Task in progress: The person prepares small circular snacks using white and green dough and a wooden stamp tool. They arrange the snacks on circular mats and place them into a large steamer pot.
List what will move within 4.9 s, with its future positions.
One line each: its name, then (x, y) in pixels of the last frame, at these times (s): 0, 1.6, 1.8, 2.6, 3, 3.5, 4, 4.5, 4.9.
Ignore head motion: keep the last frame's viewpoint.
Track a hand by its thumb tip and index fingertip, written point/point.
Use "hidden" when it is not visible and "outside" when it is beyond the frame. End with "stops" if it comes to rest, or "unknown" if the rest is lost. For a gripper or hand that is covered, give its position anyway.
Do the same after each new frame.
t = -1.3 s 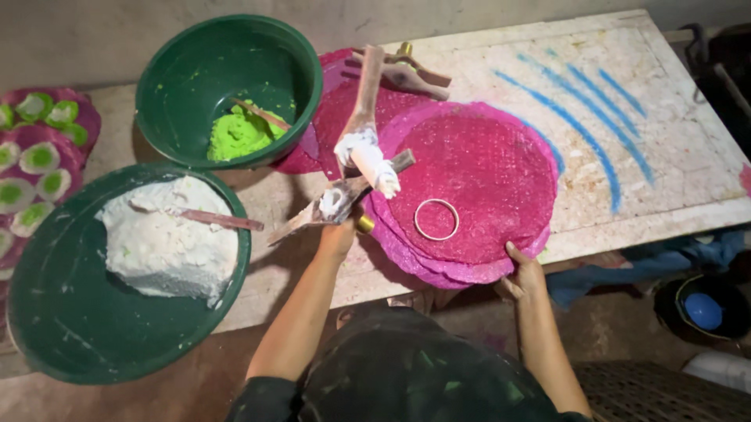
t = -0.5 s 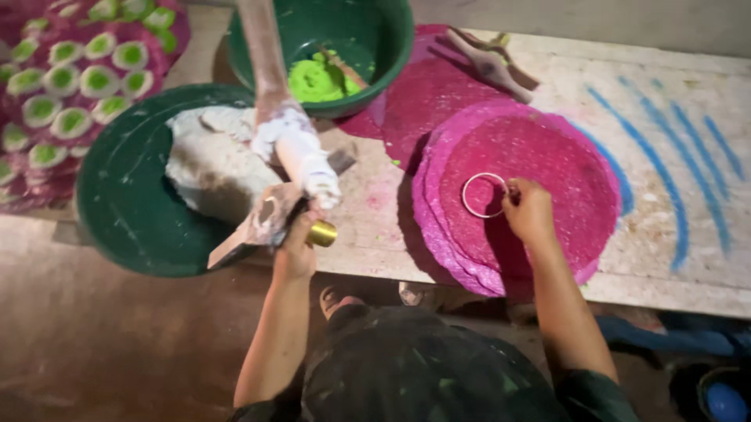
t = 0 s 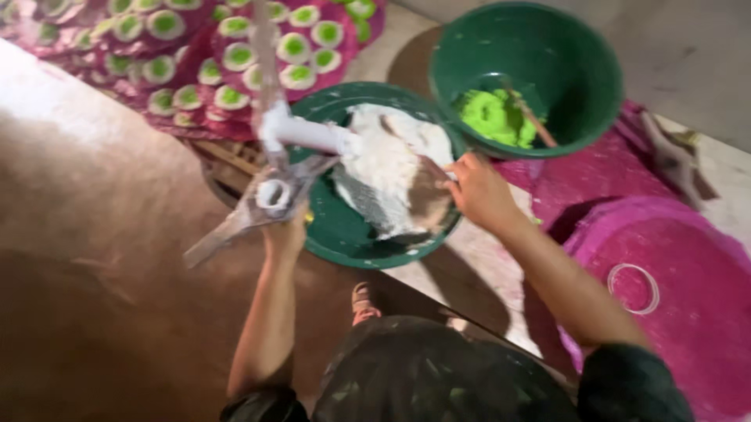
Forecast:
wooden dough press with brass nozzle: (279, 170) (287, 121) (287, 141) (272, 155) (284, 159) (263, 158) (279, 164) (272, 160) (284, 166)
long wooden spatula with white dough residue: (434, 170) (397, 180) (447, 94) (437, 30) stops
left hand: (302, 196)/(289, 182) (306, 144)/(299, 126) (305, 160)/(296, 145) (299, 167)/(289, 155) (304, 174)/(295, 161) (295, 176)/(288, 164) (304, 178)/(299, 167) (304, 176)/(299, 167) (310, 179)/(305, 168)
right hand: (449, 193)/(450, 176) (386, 231)/(372, 223) (475, 82)/(452, 86) (347, 228)/(320, 194) (330, 221)/(309, 202) (374, 199)/(353, 154) (365, 157)/(353, 128) (365, 149)/(360, 109) (372, 231)/(340, 204)

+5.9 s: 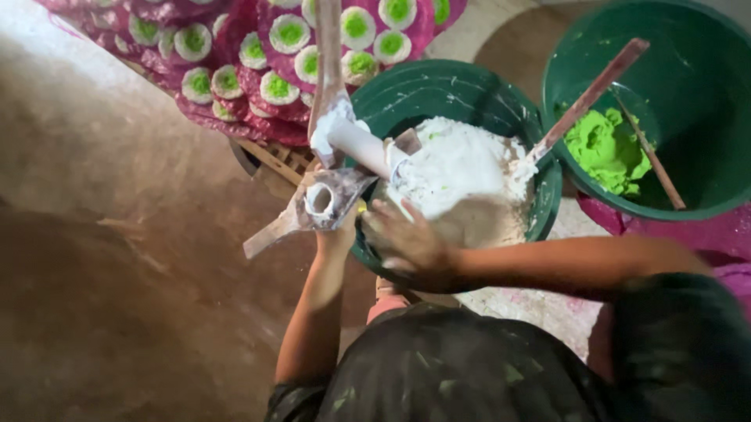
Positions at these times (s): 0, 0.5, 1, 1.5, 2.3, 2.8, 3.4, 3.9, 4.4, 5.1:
wooden dough press with brass nozzle: (329, 173) (316, 186) (325, 178) (329, 176) (369, 196) (408, 210) (417, 220) (400, 213) (398, 215) (401, 220)
long wooden spatula with white dough residue: (583, 103) (583, 103) (599, 138) (446, 251) (504, 343) (532, 349) (550, 369) (672, 345) (523, 342) (537, 338)
left hand: (355, 203)/(348, 183) (346, 202)/(335, 184) (348, 202)/(339, 185) (352, 198)/(334, 176) (390, 200)/(371, 179) (428, 233)/(417, 198) (442, 245)/(436, 224) (424, 225)/(416, 202) (405, 214)/(415, 208) (415, 228)/(408, 193)
right hand: (392, 266)/(374, 221) (387, 234)/(384, 186) (537, 164)/(543, 163) (470, 218)/(445, 206) (524, 278)/(496, 252) (479, 246)/(471, 237) (489, 256)/(480, 247) (552, 238)/(509, 218) (472, 259)/(460, 244) (484, 267)/(466, 248)

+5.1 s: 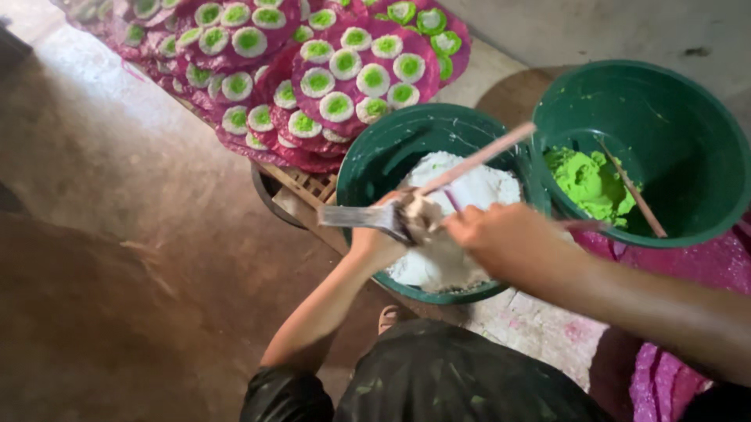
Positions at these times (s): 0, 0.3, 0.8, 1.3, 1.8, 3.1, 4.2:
wooden dough press with brass nozzle: (411, 209) (388, 195) (365, 181) (387, 168) (381, 158) (560, 290) outside
long wooden spatula with white dough residue: (516, 223) (553, 199) (532, 203) (494, 222) (520, 207) (423, 217) (423, 217)
left hand: (423, 215)/(417, 186) (403, 207)/(393, 178) (405, 192)/(402, 170) (415, 181)/(404, 154) (388, 183)/(388, 161) (487, 320)/(515, 293) (736, 323)/outside
right hand: (483, 233)/(467, 217) (547, 217)/(511, 197) (538, 220)/(509, 192) (486, 246)/(477, 221) (508, 223)/(501, 201) (696, 284)/(686, 176) outside

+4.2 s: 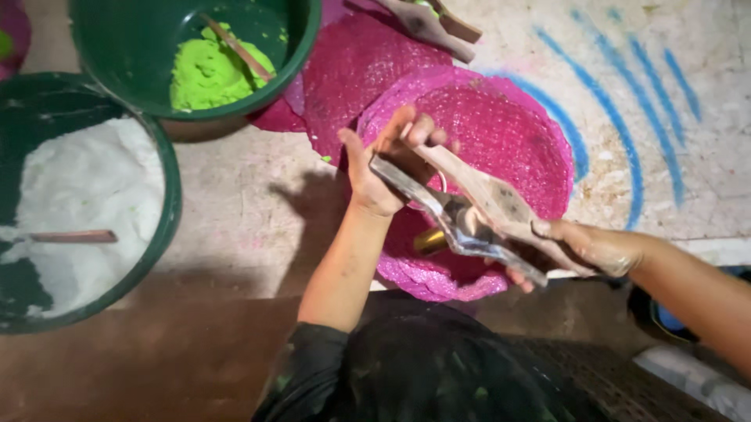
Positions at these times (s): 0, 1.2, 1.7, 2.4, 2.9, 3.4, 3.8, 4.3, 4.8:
wooden dough press with brass nozzle: (475, 217) (433, 160) (536, 169) (590, 167) (481, 148) (459, 134) (448, 114) (528, 111) (624, 164)
thin white ring mold: (439, 182) (439, 182) (428, 177) (439, 135) (440, 133) (440, 133) (440, 133) (440, 133) (454, 132)
left hand: (340, 122)/(409, 100) (329, 92)/(355, 107) (431, 164)/(428, 128) (434, 166)/(433, 99) (382, 61)/(434, 65) (370, 74)/(392, 92) (359, 53)/(380, 74) (421, 89)/(438, 92) (459, 156)/(429, 100)
right hand: (537, 219)/(512, 262) (472, 173)/(475, 183) (583, 186)/(554, 217) (625, 210)/(569, 217) (533, 158)/(518, 200) (493, 136)/(505, 172) (482, 124)/(490, 144) (572, 121)/(569, 162) (659, 213)/(601, 219)

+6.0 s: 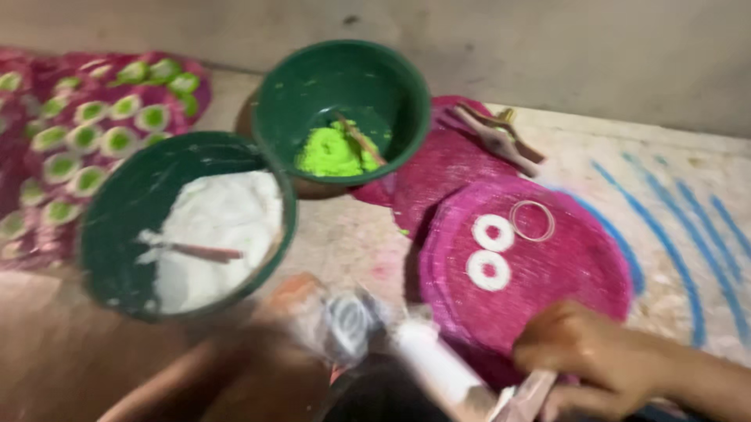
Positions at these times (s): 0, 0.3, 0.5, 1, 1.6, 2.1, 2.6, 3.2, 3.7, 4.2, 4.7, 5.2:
wooden dough press with brass nozzle: (405, 340) (293, 225) (148, 195) (112, 238) (109, 227) (194, 210) (190, 207) (169, 192) (215, 199) (198, 222) (194, 222) (154, 217)
long wooden spatula with white dough residue: (197, 251) (197, 251) (197, 251) (243, 205) (284, 244) (302, 179) (296, 169) (278, 189) (298, 155) (298, 160) (301, 154) (274, 176)
left hand: (342, 331)/(343, 327) (262, 266)/(287, 254) (176, 218)/(168, 205) (142, 245)/(116, 239) (142, 232)/(102, 225) (218, 214)/(187, 188) (218, 214)/(201, 196) (199, 205)/(164, 184) (223, 210)/(191, 178) (215, 220)/(201, 199) (222, 225)/(202, 203) (186, 214)/(180, 202)
right hand: (541, 401)/(538, 370) (369, 143)/(358, 122) (269, 162)/(245, 135) (233, 214)/(221, 214) (287, 246)/(252, 250) (308, 180)/(288, 181) (276, 185)/(249, 178) (284, 210)/(269, 195) (265, 185)/(265, 187) (279, 182)/(267, 184) (278, 180)/(269, 179) (271, 193)/(252, 184)

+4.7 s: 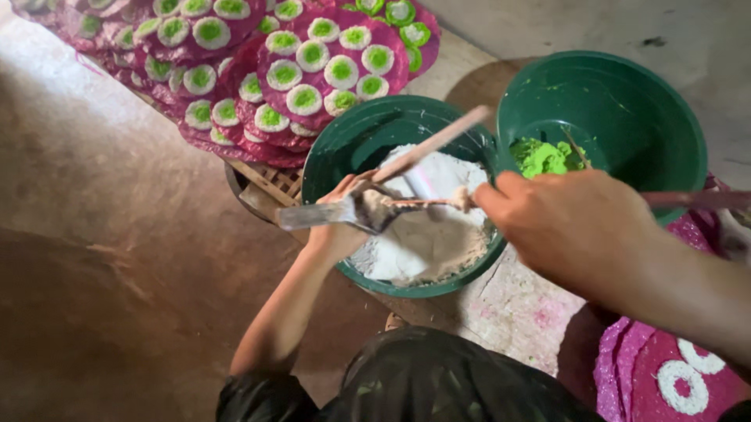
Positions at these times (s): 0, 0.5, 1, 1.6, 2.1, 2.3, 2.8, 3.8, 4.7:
wooden dough press with brass nozzle: (370, 199) (338, 179) (350, 162) (289, 146) (291, 148) (295, 144) (592, 312) outside outside
stack of round pink mats: (669, 366) (669, 366) (669, 366) (669, 366) (669, 366) (669, 366) (669, 366) outside (738, 407)
long wooden spatula with white dough residue: (552, 202) (495, 203) (443, 200) (420, 218) stops
left hand: (395, 214)/(384, 183) (367, 188)/(365, 174) (377, 181)/(357, 150) (315, 156)/(290, 138) (317, 157)/(292, 139) (320, 160)/(299, 141) (516, 330)/(544, 299) (703, 361)/(730, 331) (614, 343)/(600, 288)
right hand: (509, 216)/(492, 207) (481, 219)/(463, 199) (439, 219)/(430, 200) (390, 198)/(376, 183) (354, 222)/(345, 208) (367, 197)/(362, 181) (705, 320)/(679, 218) outside outside

